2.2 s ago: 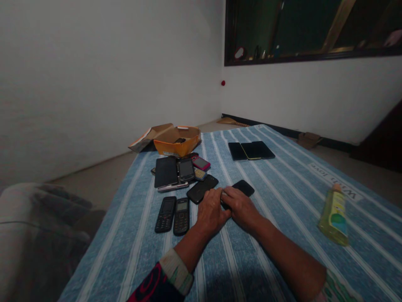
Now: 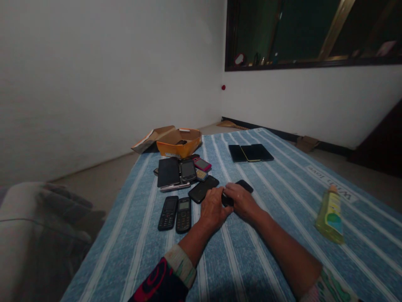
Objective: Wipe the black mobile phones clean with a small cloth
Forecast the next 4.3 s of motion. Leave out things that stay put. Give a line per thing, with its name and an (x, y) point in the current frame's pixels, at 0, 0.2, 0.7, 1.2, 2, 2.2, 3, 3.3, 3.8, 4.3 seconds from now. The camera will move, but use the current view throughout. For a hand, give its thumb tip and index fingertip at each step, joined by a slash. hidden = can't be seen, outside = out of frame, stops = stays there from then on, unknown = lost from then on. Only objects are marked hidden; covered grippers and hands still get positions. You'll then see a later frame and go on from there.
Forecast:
black smartphone: (237, 191) (237, 191) (235, 194) (234, 192) (235, 192) (237, 191) (239, 194) (239, 195) (234, 197) (233, 198)
small white cloth: (225, 192) (224, 192) (242, 184) (241, 190) (233, 193) (239, 190) (239, 190) (238, 191) (237, 192) (235, 192)
left hand: (229, 206)/(226, 192) (229, 206)/(226, 192) (231, 209)/(225, 195) (231, 207)/(225, 197) (233, 212)/(230, 201) (239, 219)/(239, 204) (234, 207)/(242, 182) (237, 207)/(239, 191) (238, 207)/(230, 193) (236, 204)/(228, 195)
right hand: (228, 197)/(222, 197) (228, 197)/(221, 196) (249, 190)/(241, 189) (245, 196)/(239, 195) (238, 199)/(232, 199) (244, 196)/(238, 197) (243, 194)/(237, 197) (240, 196)/(236, 199) (242, 195)/(238, 198) (237, 197)/(233, 199)

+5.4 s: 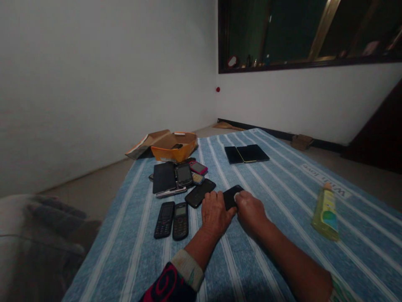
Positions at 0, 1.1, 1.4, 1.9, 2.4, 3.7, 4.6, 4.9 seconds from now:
small white cloth: (237, 196) (237, 195) (224, 198) (229, 190) (229, 189) (240, 193) (232, 198) (226, 200)
right hand: (239, 202)/(236, 203) (239, 200)/(235, 201) (223, 204)/(219, 201) (233, 194)/(230, 197) (232, 194)/(228, 196) (243, 197)/(239, 199) (235, 203)/(232, 204) (227, 205)/(225, 208)

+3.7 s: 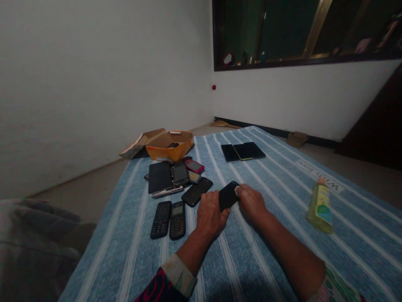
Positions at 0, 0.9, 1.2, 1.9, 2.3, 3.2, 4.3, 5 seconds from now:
small white cloth: (237, 190) (229, 196) (223, 199) (220, 193) (228, 189) (245, 181) (248, 187) (243, 181)
left hand: (226, 209)/(220, 195) (227, 209)/(217, 198) (223, 208)/(215, 203) (224, 208)/(218, 200) (224, 208)/(223, 195) (225, 209)/(225, 190) (225, 207)/(225, 194) (226, 208)/(224, 195)
right hand: (240, 195)/(236, 196) (232, 201)/(229, 202) (224, 203)/(223, 206) (223, 198)/(216, 195) (224, 194)/(220, 195) (247, 184)/(238, 180) (251, 188)/(247, 191) (248, 185)/(241, 184)

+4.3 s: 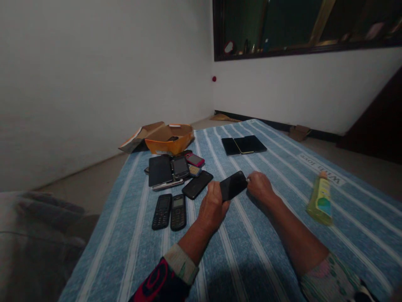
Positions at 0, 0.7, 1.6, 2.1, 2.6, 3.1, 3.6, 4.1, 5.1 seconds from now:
small white cloth: (248, 180) (243, 174) (224, 183) (240, 172) (232, 178) (231, 176) (227, 180) (228, 181) (231, 182)
right hand: (250, 181)/(247, 184) (248, 178)/(240, 177) (226, 184)/(222, 187) (244, 175)/(236, 176) (235, 179)/(228, 181) (233, 180)/(229, 184) (233, 185)/(227, 187) (234, 183)/(227, 186) (235, 184)/(228, 183)

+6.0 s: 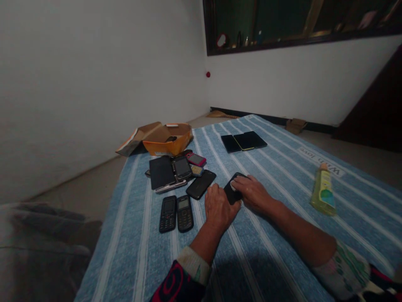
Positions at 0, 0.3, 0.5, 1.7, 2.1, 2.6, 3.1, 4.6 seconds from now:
black smartphone: (234, 190) (232, 188) (232, 189) (229, 192) (229, 192) (229, 189) (231, 185) (235, 181)
small white cloth: (233, 185) (227, 191) (227, 191) (228, 189) (232, 183) (226, 189) (231, 181) (241, 173)
left hand: (236, 200)/(226, 195) (232, 200)/(224, 195) (232, 201)/(223, 195) (230, 204)/(220, 195) (230, 204)/(219, 196) (231, 199)/(223, 193) (233, 193)/(226, 187) (233, 190)/(230, 173)
right hand: (240, 191)/(231, 189) (235, 199)/(224, 193) (234, 199)/(222, 194) (235, 193)/(222, 191) (239, 187)/(226, 184) (231, 193)/(222, 192) (236, 186)/(227, 184) (240, 173)/(232, 171)

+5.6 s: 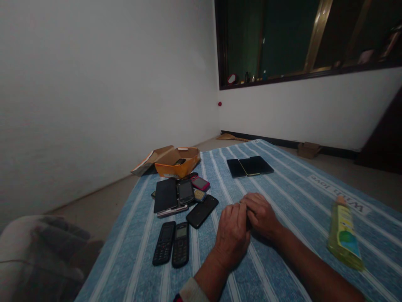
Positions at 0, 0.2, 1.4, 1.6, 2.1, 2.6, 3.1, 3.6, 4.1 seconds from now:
black smartphone: (247, 220) (249, 218) (238, 204) (237, 205) (234, 207) (232, 205) (233, 203) (230, 206) (241, 219)
small white cloth: (242, 202) (245, 203) (251, 197) (250, 199) (243, 204) (243, 205) (244, 206) (242, 208) (239, 213)
left hand: (245, 228)/(249, 205) (245, 229)/(249, 205) (240, 212)/(228, 194) (242, 211)/(227, 192) (238, 209)/(228, 189) (237, 208)/(225, 189) (238, 210)/(225, 187) (236, 203)/(231, 199) (234, 207)/(239, 220)
right hand: (247, 208)/(238, 208) (249, 204)/(241, 204) (247, 199)/(244, 190) (247, 202)/(241, 193) (243, 209)/(235, 196) (240, 209)/(233, 197) (240, 208)/(233, 203) (244, 211)/(235, 207) (241, 215)/(236, 214)

